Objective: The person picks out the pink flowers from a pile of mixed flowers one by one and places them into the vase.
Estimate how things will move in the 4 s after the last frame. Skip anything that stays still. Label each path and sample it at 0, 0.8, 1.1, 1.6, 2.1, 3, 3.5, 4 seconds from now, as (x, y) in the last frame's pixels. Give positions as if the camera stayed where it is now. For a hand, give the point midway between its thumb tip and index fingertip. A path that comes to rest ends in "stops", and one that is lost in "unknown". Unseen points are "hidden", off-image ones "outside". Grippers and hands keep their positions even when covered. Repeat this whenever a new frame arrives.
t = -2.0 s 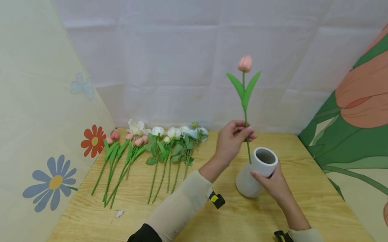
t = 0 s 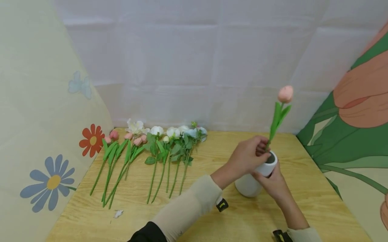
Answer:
pink tulip: (275, 128) (277, 155) stops
left hand: (278, 149) (269, 149) (260, 152) (239, 155) (219, 155) (194, 155) (178, 156) (167, 156)
right hand: (269, 160) (263, 163) stops

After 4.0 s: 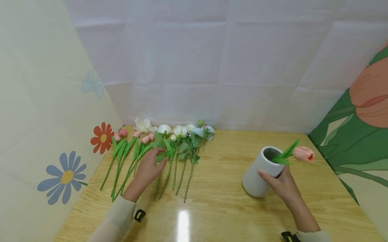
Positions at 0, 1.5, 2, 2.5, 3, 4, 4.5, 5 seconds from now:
left hand: (174, 155) (145, 162) (143, 165) (142, 166) (141, 167) (141, 168) (139, 167) (137, 164)

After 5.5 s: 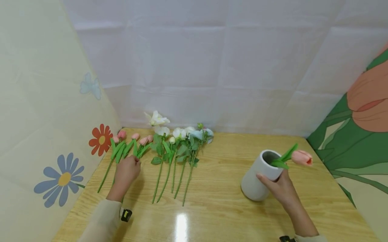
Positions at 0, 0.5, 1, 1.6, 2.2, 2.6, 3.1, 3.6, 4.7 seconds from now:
white lily-like flower: (157, 120) (172, 123) (174, 127) stops
left hand: (147, 162) (163, 166) (171, 171) (155, 165) (143, 167) (138, 171) (136, 171) (135, 170) (138, 162)

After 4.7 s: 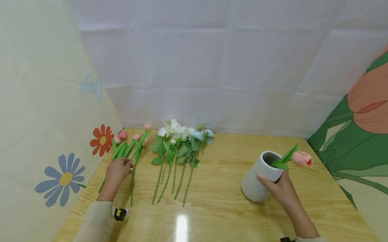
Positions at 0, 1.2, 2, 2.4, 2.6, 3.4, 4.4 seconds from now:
pink tulip: (136, 150) (143, 143) (151, 141) (153, 141) (153, 141) (158, 141) (171, 139)
left hand: (139, 162) (149, 158) (156, 157) (158, 157) (159, 157) (164, 156) (177, 154)

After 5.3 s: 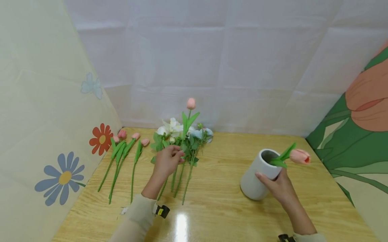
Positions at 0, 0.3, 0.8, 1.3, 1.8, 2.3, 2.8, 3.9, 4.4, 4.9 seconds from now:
pink tulip: (185, 134) (188, 132) (197, 130) (206, 127) (220, 124) (235, 121) (245, 116) (264, 102) (262, 96) (267, 108)
left hand: (191, 150) (195, 149) (203, 147) (213, 146) (227, 144) (242, 143) (254, 139) (274, 124) (276, 118) (279, 130)

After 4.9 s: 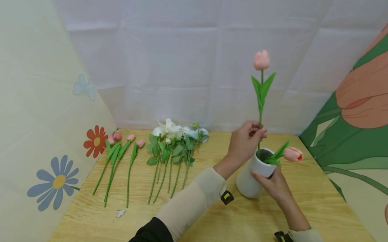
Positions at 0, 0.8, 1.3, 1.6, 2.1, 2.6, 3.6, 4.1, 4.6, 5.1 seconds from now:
pink tulip: (261, 108) (268, 149) (265, 146) stops
left hand: (273, 129) (273, 149) (263, 150) (255, 150) (238, 150) (221, 149) (192, 149) (180, 150) (170, 153) (159, 155)

